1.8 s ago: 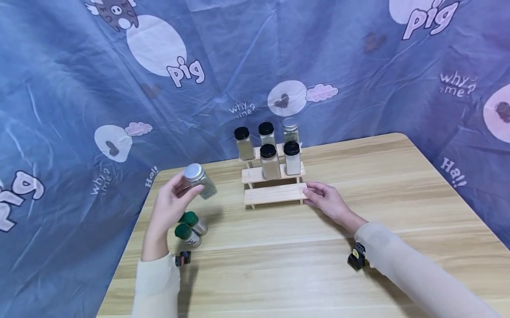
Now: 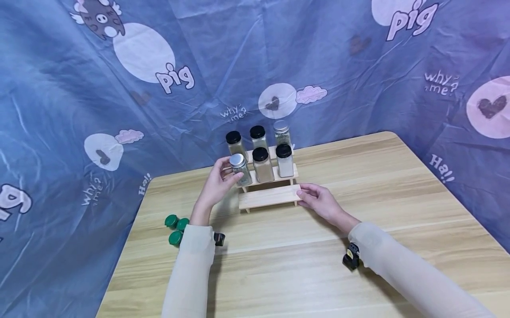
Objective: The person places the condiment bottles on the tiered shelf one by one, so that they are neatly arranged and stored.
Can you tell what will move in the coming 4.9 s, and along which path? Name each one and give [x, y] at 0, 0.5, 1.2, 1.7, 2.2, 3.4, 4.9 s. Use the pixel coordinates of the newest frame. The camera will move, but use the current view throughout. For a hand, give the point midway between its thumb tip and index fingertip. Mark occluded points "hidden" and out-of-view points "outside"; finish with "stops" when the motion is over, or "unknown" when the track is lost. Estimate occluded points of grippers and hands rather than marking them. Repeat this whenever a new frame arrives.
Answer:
small green-capped spice bottle: [176, 238] [176, 238] [176, 238] [176, 238] [175, 246] [230, 218] [288, 185]
left hand: [241, 167] [229, 171] [189, 206] [171, 234] [182, 242] [235, 216] [295, 180]

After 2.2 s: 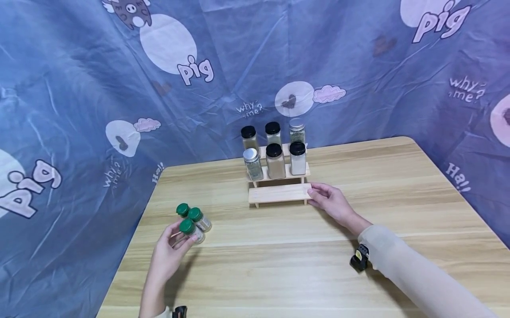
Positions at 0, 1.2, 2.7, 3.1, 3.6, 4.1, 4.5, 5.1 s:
small green-capped spice bottle: [192, 231] [245, 209] [300, 183] stops
left hand: [193, 230] [246, 209] [307, 179] [301, 180] [272, 179] [227, 181] [184, 189] [183, 203]

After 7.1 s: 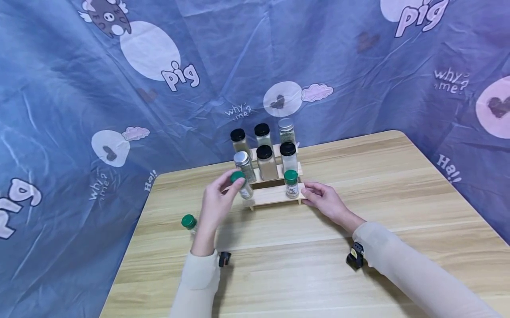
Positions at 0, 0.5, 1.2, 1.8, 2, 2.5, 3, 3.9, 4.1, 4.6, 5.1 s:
small green-capped spice bottle: [242, 185] [270, 187] stops
small green-capped spice bottle: [191, 224] [191, 224] [191, 224] [191, 224] [191, 224] [191, 224] [191, 224] [196, 225] [206, 217] [237, 195] [248, 191]
left hand: [246, 175] [277, 177] [280, 176] [275, 177] [268, 178] [222, 187] [184, 204] [198, 219] [209, 211] [244, 188] [255, 183]

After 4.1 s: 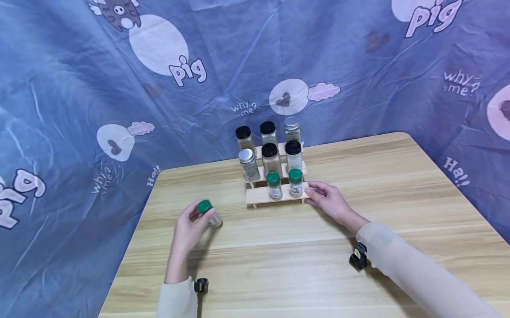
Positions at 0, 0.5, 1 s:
small green-capped spice bottle: [210, 213] [242, 192] [253, 188]
left hand: [213, 207] [249, 185] [260, 180]

